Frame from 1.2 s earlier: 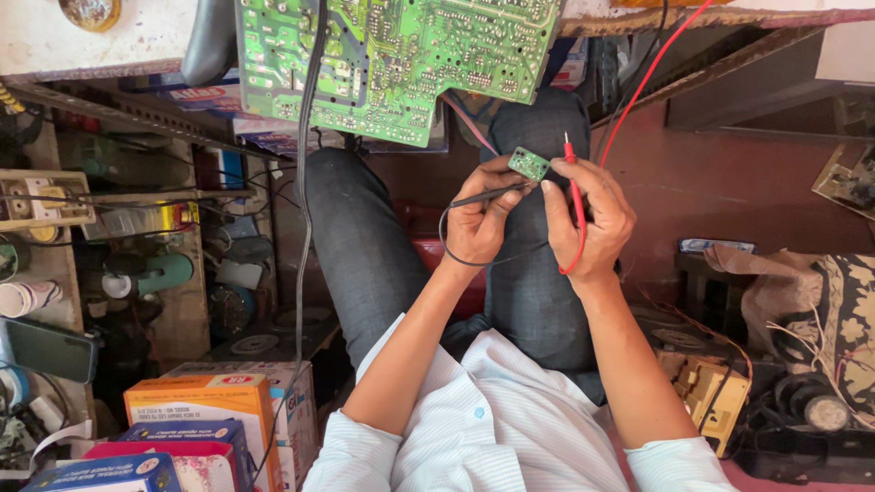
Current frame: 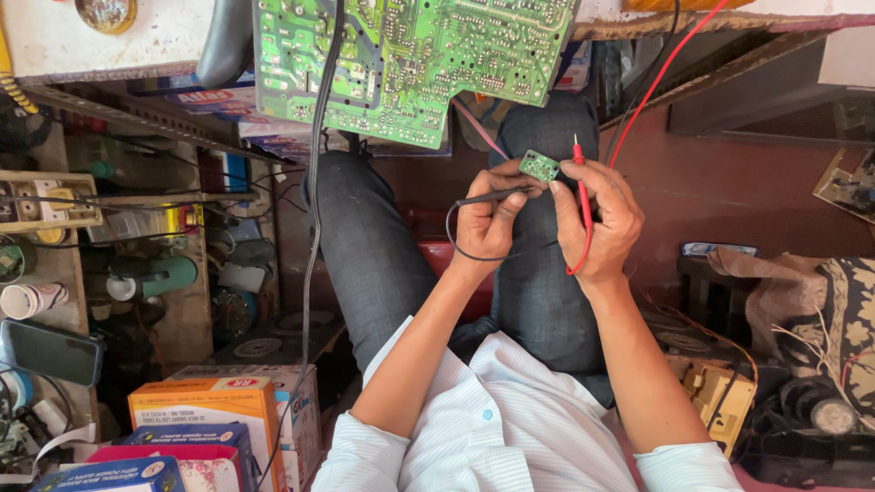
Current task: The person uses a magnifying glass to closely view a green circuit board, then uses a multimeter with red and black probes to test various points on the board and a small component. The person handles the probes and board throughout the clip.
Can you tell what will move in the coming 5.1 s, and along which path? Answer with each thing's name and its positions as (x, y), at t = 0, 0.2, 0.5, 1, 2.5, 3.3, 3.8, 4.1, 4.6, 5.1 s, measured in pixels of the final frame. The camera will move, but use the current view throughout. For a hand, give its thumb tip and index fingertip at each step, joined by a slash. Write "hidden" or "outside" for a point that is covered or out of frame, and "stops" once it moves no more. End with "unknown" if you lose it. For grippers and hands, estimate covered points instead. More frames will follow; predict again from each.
red multimeter probe: (582, 191) (583, 190) (575, 189) (580, 186) (587, 190) (601, 197) (570, 215) stops
right hand: (556, 183)/(568, 166) (554, 184)/(570, 162) (548, 185)/(562, 162) (556, 180)/(567, 160) (569, 187)/(569, 164) (603, 192)/(610, 176) (564, 205)/(572, 210) (558, 204)/(570, 211) stops

